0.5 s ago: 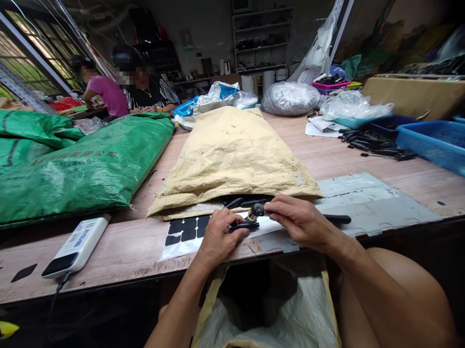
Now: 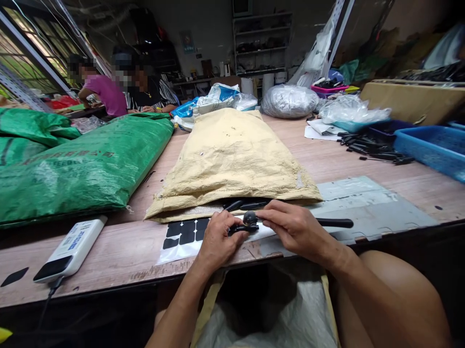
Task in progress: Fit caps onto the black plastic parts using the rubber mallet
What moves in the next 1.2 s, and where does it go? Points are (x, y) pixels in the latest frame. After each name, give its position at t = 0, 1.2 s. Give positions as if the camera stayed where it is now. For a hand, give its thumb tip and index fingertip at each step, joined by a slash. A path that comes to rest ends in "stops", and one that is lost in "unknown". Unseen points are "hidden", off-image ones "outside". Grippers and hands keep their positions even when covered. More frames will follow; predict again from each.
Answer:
small rubber mallet with black handle: (294, 221) (313, 213)
left hand: (247, 232)/(247, 227) (242, 222)/(244, 230)
right hand: (268, 222)/(255, 217) (290, 216)/(283, 216)

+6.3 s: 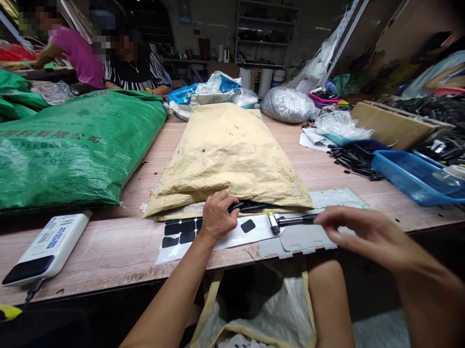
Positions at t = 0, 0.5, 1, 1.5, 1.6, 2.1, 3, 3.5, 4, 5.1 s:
small rubber mallet with black handle: (302, 219) (304, 220) (310, 227) (302, 237) (301, 240) (296, 250) (313, 234) (306, 228) stops
black plastic part: (235, 207) (236, 208) (241, 234) (241, 236) (241, 235) (240, 235) (240, 235) (240, 235) (241, 230) hidden
left hand: (236, 210)/(237, 205) (234, 212)/(234, 209) (244, 239)/(245, 235) (246, 241)/(247, 234) (246, 241)/(246, 233) (246, 241)/(248, 236) (239, 240)/(244, 233) (242, 240)/(244, 233) (242, 227)/(243, 235) (255, 221)/(255, 216)
right hand: (320, 226)/(315, 220) (295, 223)/(293, 219) (298, 227)/(295, 222) (289, 236)/(281, 227) (288, 238)/(279, 226) (284, 250)/(267, 232) (298, 233)/(291, 227) stops

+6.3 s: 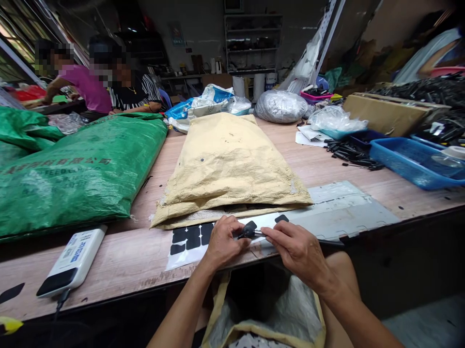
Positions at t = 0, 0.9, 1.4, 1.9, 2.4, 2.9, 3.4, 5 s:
small rubber mallet with black handle: (288, 244) (316, 224) (315, 225) (313, 226) (305, 224) stops
black plastic part: (243, 233) (235, 223) (237, 227) (243, 230) (244, 230) (244, 230) (248, 235) hidden
left hand: (249, 239)/(248, 237) (246, 229)/(240, 225) (244, 232)/(239, 225) (248, 235)/(248, 229) (248, 232)/(249, 228) (244, 233)/(248, 230) (245, 236)/(250, 235) (278, 330)/(282, 312)
right hand: (274, 236)/(262, 228) (297, 219)/(292, 213) (296, 221)/(291, 215) (296, 221)/(289, 215) (288, 218)/(282, 215) (273, 228)/(271, 220) (249, 240)/(257, 243) (280, 220)/(283, 218)

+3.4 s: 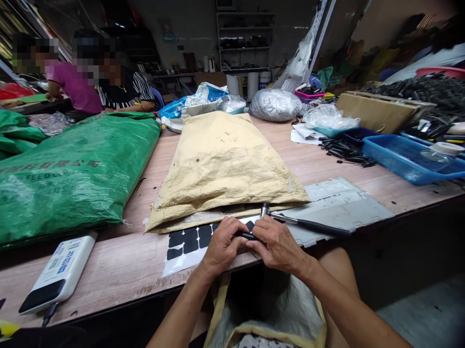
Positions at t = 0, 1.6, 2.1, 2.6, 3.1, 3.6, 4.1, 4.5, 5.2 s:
small rubber mallet with black handle: (304, 223) (306, 224) (304, 222) (305, 222) (306, 223) (306, 223) (306, 224) (297, 232) (294, 229)
black plastic part: hidden hidden hidden hidden (233, 205) (239, 231) stops
left hand: (244, 238)/(249, 236) (281, 332)/(283, 313) unknown
right hand: (249, 242)/(256, 244) (278, 220)/(281, 218) (278, 220)/(281, 217) (278, 219)/(281, 218) (278, 220)/(281, 218) (279, 220)/(281, 218) (279, 219)/(279, 217) (272, 228)/(265, 218) (270, 226)/(257, 216)

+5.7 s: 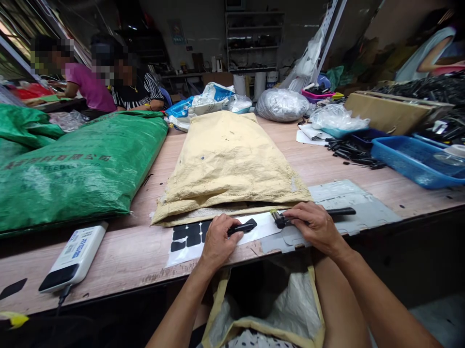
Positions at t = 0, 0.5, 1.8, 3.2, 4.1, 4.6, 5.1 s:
black plastic part: hidden hidden (228, 201) (247, 231) stops
left hand: (240, 233)/(242, 226) (240, 227)/(243, 226) (228, 204)/(231, 197) (246, 237)/(245, 228) (246, 237)/(244, 231) stops

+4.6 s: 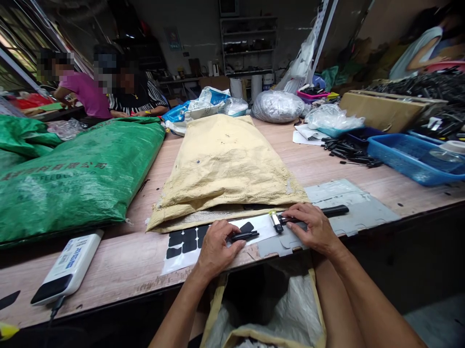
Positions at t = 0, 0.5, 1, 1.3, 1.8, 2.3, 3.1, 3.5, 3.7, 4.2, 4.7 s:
small rubber mallet with black handle: (309, 217) (309, 216) (309, 216) (309, 216) (306, 220) (283, 239) (311, 225) (315, 223) stops
black plastic part: (243, 236) (244, 237) (244, 236) (244, 237) (243, 237) (242, 237) (241, 237) (242, 233) (263, 270) (270, 287) hidden
left hand: (243, 241)/(241, 235) (242, 242)/(240, 236) (242, 242)/(240, 237) (242, 243)/(241, 235) (243, 242)/(240, 236) (242, 242)/(238, 237) (240, 240)/(240, 236) (240, 233)/(239, 239) (258, 270)/(259, 271) (265, 278)/(267, 304) (271, 314)/(271, 306)
right hand: (290, 223)/(283, 216) (290, 222)/(284, 216) (289, 221)/(283, 215) (289, 221)/(284, 216) (288, 222)/(279, 215) (257, 234)/(246, 224) (287, 220)/(279, 214) (290, 227)/(286, 221) stops

